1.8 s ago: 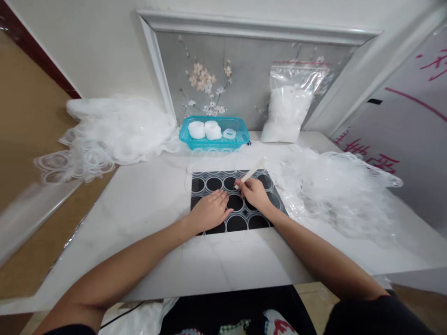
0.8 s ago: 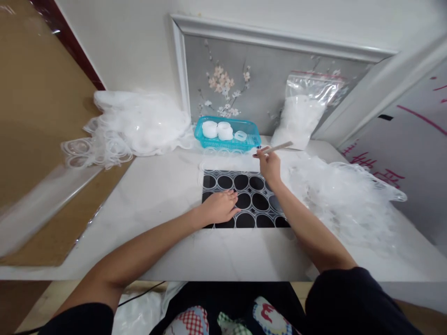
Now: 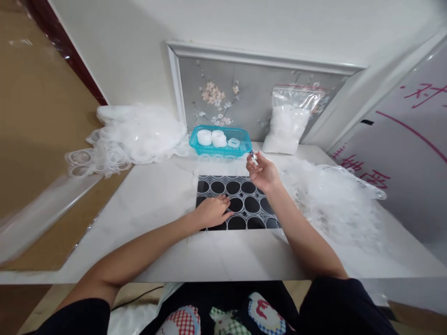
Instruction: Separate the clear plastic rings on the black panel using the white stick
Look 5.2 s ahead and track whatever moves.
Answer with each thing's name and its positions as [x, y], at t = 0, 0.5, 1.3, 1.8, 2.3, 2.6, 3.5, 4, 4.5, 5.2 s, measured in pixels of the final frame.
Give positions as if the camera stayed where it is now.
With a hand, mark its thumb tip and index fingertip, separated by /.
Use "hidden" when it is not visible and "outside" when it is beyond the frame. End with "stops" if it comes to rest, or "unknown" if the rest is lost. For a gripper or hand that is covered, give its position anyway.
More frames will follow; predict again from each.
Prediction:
white stick: [254, 158] [248, 159] [234, 179] [229, 185] [225, 190] [230, 185] [247, 169] [246, 167] [240, 168] [235, 171]
left hand: [233, 212]/[229, 204] [234, 210]/[231, 206] [240, 219]/[227, 199] [238, 219]/[224, 199] [237, 219]/[224, 201] [238, 220]/[226, 204] [219, 194]/[220, 190] [220, 184]/[220, 187] [221, 187]/[221, 190] [220, 180]/[220, 182]
right hand: [256, 149]/[252, 159] [249, 153]/[242, 164] [223, 180]/[223, 185] [220, 188]/[222, 194] [218, 193]/[219, 196] [229, 174]/[227, 174] [229, 168]/[229, 173] [230, 166]/[233, 169] [228, 183]/[233, 184] [230, 187]/[229, 188]

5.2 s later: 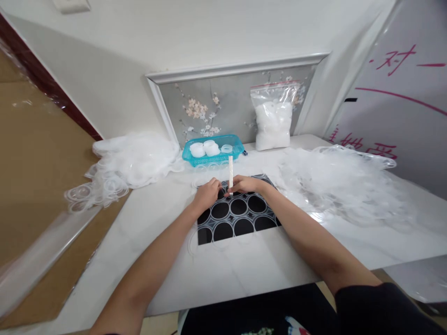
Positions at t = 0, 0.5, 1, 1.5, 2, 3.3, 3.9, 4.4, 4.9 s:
white stick: [231, 174] [233, 174] [232, 176] [234, 165] [233, 166] [233, 167] [234, 153] [223, 154] [243, 138]
clear plastic ring: hidden hidden [218, 192] [219, 188] hidden hidden [229, 169] [207, 186] [242, 160]
left hand: [220, 187]/[221, 189] [221, 190]/[221, 192] [212, 182]/[217, 181] [220, 186]/[222, 189] [229, 198]/[230, 202] [216, 197]/[214, 200] [186, 171]/[185, 185] [193, 179]/[193, 181] [138, 169]/[255, 166]
right hand: [229, 192]/[229, 193] [231, 191]/[233, 192] [231, 191]/[234, 192] [221, 173]/[221, 176] [219, 174]/[221, 180] [220, 178]/[221, 182] [221, 158]/[222, 167] [212, 160]/[218, 171] [240, 135]/[244, 140]

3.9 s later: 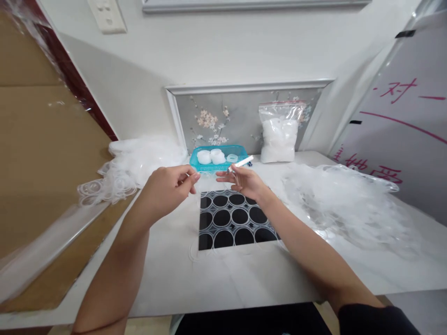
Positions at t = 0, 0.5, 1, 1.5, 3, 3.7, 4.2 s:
white stick: [241, 163] [233, 163] [251, 151] [290, 165] [240, 175] [233, 187] [229, 191]
clear plastic ring: [235, 178] [217, 191] [250, 170] [257, 175] hidden hidden hidden
left hand: [197, 176]/[195, 188] [204, 184]/[202, 185] [172, 172]/[264, 177] [227, 202]/[230, 172] [121, 218]/[107, 212] [112, 238]/[113, 229] [113, 199]/[135, 197]
right hand: [229, 166]/[228, 175] [223, 168]/[227, 179] [250, 147]/[253, 153] [270, 146]/[258, 151] [218, 183]/[219, 186] [218, 198]/[223, 203] [217, 199]/[222, 203]

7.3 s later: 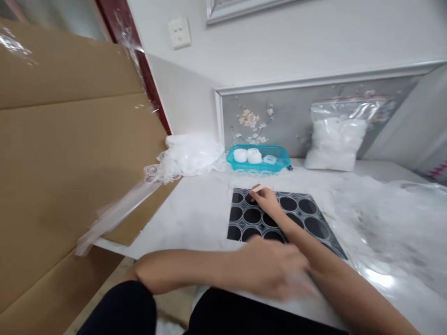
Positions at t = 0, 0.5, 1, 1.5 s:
white stick: [257, 188] [252, 187] [247, 194] [252, 196]
left hand: [298, 275]/[289, 256] [249, 222]/[243, 207] [249, 223]/[242, 208] [246, 224]/[242, 213]
right hand: [250, 190]/[251, 195] [245, 189]/[246, 192] [240, 198]/[240, 200] [240, 202]/[239, 203]

